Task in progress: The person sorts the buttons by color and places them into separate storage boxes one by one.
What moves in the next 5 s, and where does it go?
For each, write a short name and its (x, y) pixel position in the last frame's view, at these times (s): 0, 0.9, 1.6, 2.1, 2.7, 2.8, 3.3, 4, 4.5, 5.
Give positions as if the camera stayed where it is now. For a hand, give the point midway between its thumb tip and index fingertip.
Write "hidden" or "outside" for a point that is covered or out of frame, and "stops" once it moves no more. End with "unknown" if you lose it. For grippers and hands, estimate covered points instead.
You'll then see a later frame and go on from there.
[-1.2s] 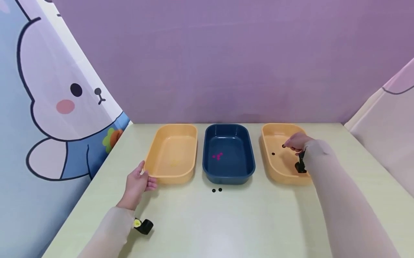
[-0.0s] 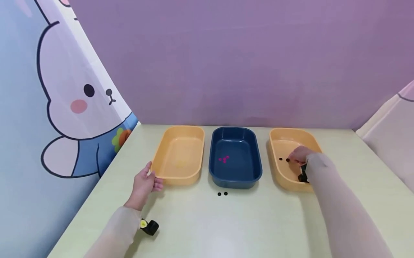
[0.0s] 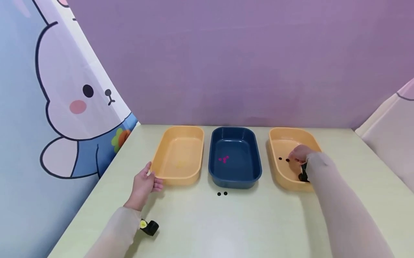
small black button: (225, 193) (225, 193) (225, 193) (225, 193) (228, 196) (228, 196) (232, 200) (233, 204) (234, 205) (239, 207)
right hand: (293, 158) (263, 157) (238, 189) (229, 199) (229, 199) (230, 200) (233, 205) (236, 205) (237, 206) (243, 208)

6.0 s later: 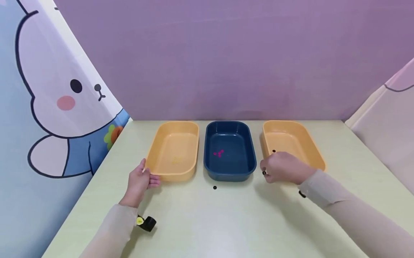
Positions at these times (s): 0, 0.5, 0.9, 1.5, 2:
small black button: (264, 173) (276, 151) (280, 143) (282, 141) (284, 148)
right hand: (267, 175) (277, 153) (281, 145) (284, 143) (285, 151)

